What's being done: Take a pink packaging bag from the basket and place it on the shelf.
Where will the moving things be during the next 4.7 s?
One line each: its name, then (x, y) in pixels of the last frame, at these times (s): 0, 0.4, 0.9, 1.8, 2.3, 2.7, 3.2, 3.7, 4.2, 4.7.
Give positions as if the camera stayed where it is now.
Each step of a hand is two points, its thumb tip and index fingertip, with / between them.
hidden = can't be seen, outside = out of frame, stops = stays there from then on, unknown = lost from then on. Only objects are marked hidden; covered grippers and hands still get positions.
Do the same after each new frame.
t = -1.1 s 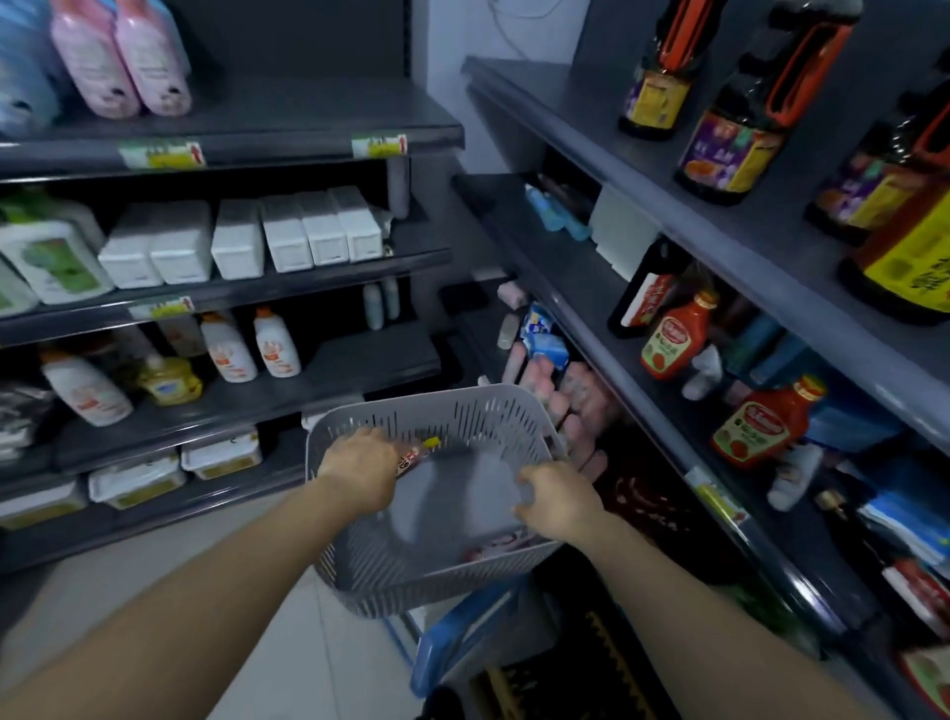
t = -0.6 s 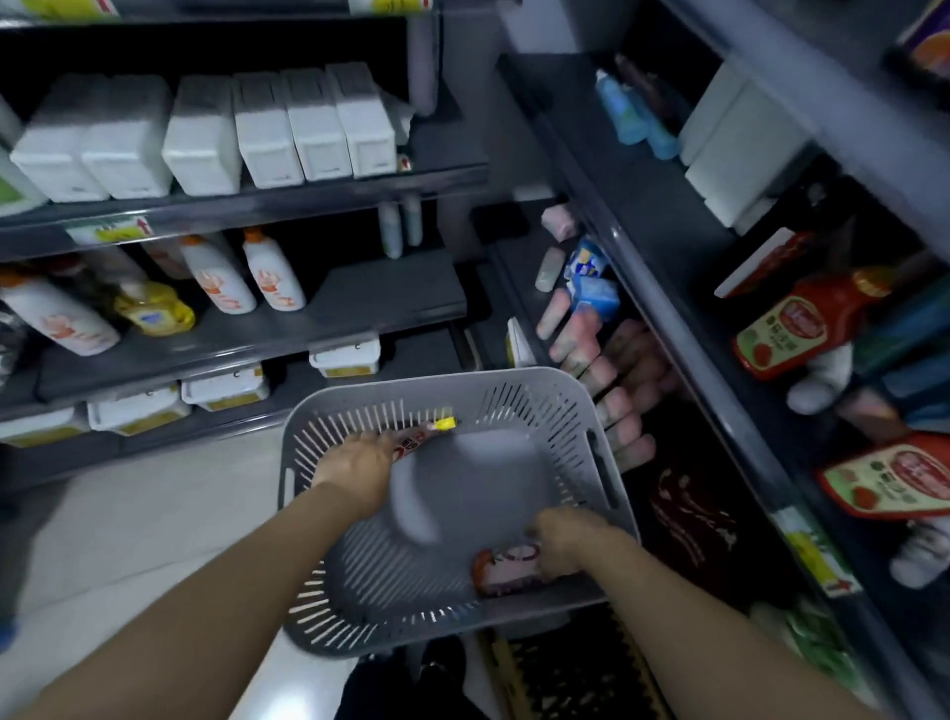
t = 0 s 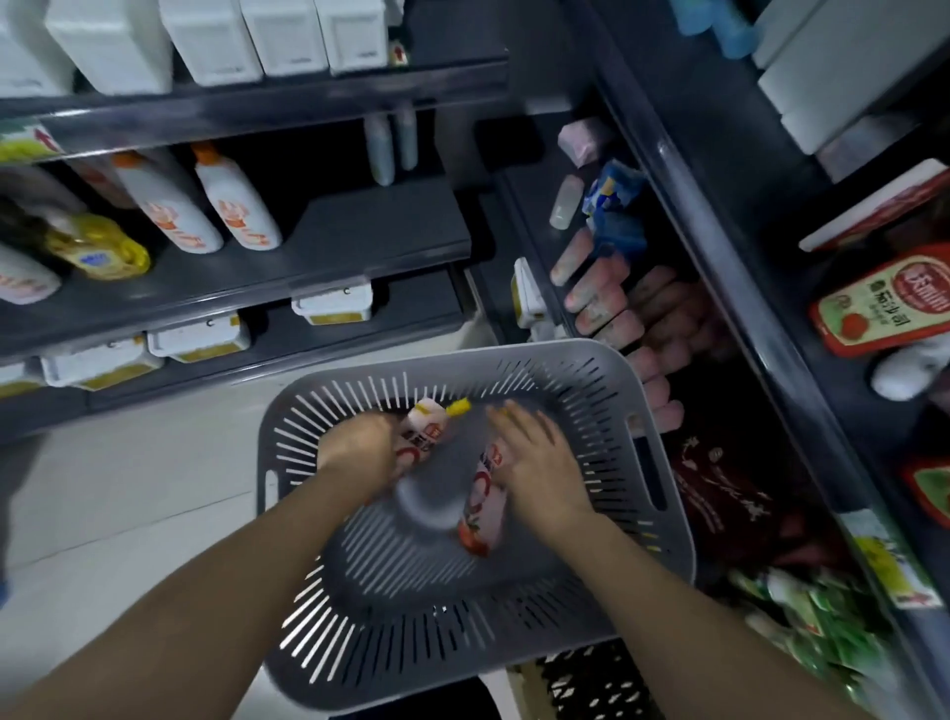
pink ketchup pouch with yellow cap: (411, 442) (401, 477) (427, 491) (694, 627) hidden hidden hidden hidden hidden hidden
pink ketchup pouch with yellow cap: (487, 493) (491, 476) (487, 507) outside hidden hidden hidden hidden hidden hidden
left hand: (397, 454)/(390, 437) (383, 460)/(373, 458) (424, 472)/(421, 465) (691, 636)/(708, 595) unknown
right hand: (496, 469)/(483, 452) (508, 462)/(499, 439) (510, 482)/(503, 477) outside unknown

